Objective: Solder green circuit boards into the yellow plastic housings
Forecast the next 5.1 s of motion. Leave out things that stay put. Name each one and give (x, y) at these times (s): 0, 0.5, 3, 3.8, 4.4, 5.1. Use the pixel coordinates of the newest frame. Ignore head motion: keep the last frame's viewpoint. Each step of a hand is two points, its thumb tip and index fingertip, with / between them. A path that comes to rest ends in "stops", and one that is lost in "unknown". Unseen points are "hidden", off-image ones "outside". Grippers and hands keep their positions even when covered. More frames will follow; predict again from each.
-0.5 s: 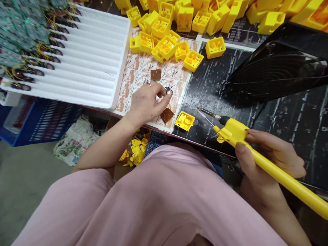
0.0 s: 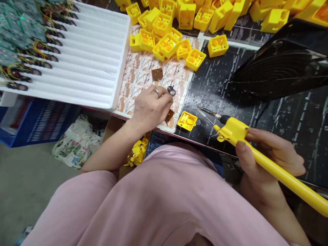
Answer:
yellow soldering gun: hidden hidden (215, 68) (217, 96) (250, 139) (228, 135)
yellow plastic housing: (187, 121) (187, 121) (184, 129) stops
yellow plastic housing: (195, 59) (195, 59) (195, 90) (189, 112) stops
left hand: (169, 100)/(169, 103) (178, 118)/(175, 121) (162, 81)/(165, 75) (179, 107)/(179, 108) (183, 106)/(181, 106) (183, 106)/(180, 106)

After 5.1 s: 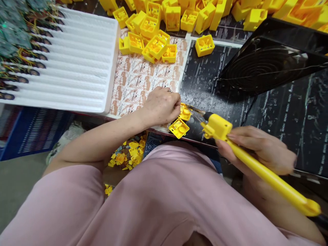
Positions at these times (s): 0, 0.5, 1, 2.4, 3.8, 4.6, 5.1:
yellow soldering gun: (220, 130) (231, 127) (230, 127) (240, 119) (257, 109) (219, 102) (205, 104)
yellow plastic housing: (179, 128) (179, 128) (179, 128) (179, 128) (179, 128) (170, 116) (164, 109)
yellow plastic housing: (184, 112) (185, 111) (184, 110) (184, 110) (184, 110) (197, 119) (196, 122)
yellow plastic housing: hidden hidden hidden hidden (164, 98) (181, 117) (188, 116)
left hand: (177, 105)/(175, 106) (178, 106)/(175, 108) (175, 111)/(173, 113) (173, 111)/(173, 109) (169, 104)/(173, 90) (170, 115)/(178, 89) (174, 116)/(170, 99)
right hand: (216, 140)/(224, 141) (226, 136)/(241, 125) (225, 138)/(257, 120) (230, 133)/(258, 115) (230, 132)/(241, 111) (197, 128)/(201, 111) (190, 124)/(186, 111)

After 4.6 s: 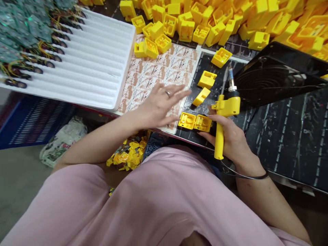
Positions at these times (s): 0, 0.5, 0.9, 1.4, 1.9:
yellow soldering gun: (225, 109) (212, 110) (209, 114) (220, 110) (220, 111)
yellow plastic housing: (177, 119) (171, 111) (180, 119) stops
yellow plastic housing: (187, 121) (194, 120) (192, 123) stops
left hand: (176, 118)/(186, 95) (180, 119)/(177, 103) (182, 126)/(181, 108) unknown
right hand: (202, 132)/(208, 116) (195, 128)/(194, 115) (195, 130)/(196, 116) (198, 128)/(202, 113) (203, 124)/(206, 112)

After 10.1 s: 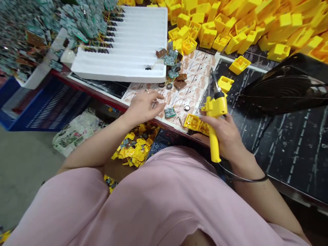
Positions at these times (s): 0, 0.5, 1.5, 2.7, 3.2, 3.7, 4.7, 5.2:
yellow soldering gun: (214, 109) (273, 134) (225, 143) (235, 136) (234, 138) (234, 140) (220, 138) (244, 133)
green circuit board with brown back: (170, 113) (172, 113) hidden (177, 126) (178, 127) (179, 118) hidden hidden
left hand: (162, 104)/(163, 99) (178, 105)/(177, 108) (183, 122)/(182, 123) (180, 119)/(178, 121) (179, 120)/(178, 122) (185, 115)/(185, 118) stops
right hand: (198, 130)/(199, 120) (268, 143)/(294, 123) (224, 151)/(229, 153) (232, 143)/(258, 128) unknown

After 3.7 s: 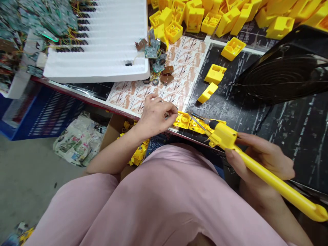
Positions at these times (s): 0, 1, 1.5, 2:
yellow soldering gun: (225, 137) (210, 137) (236, 130) (266, 123)
left hand: (174, 113)/(175, 116) (174, 113)/(173, 116) (174, 114)/(173, 116) (173, 106)/(170, 107)
right hand: (223, 146)/(236, 135) (212, 145)/(218, 151) unknown

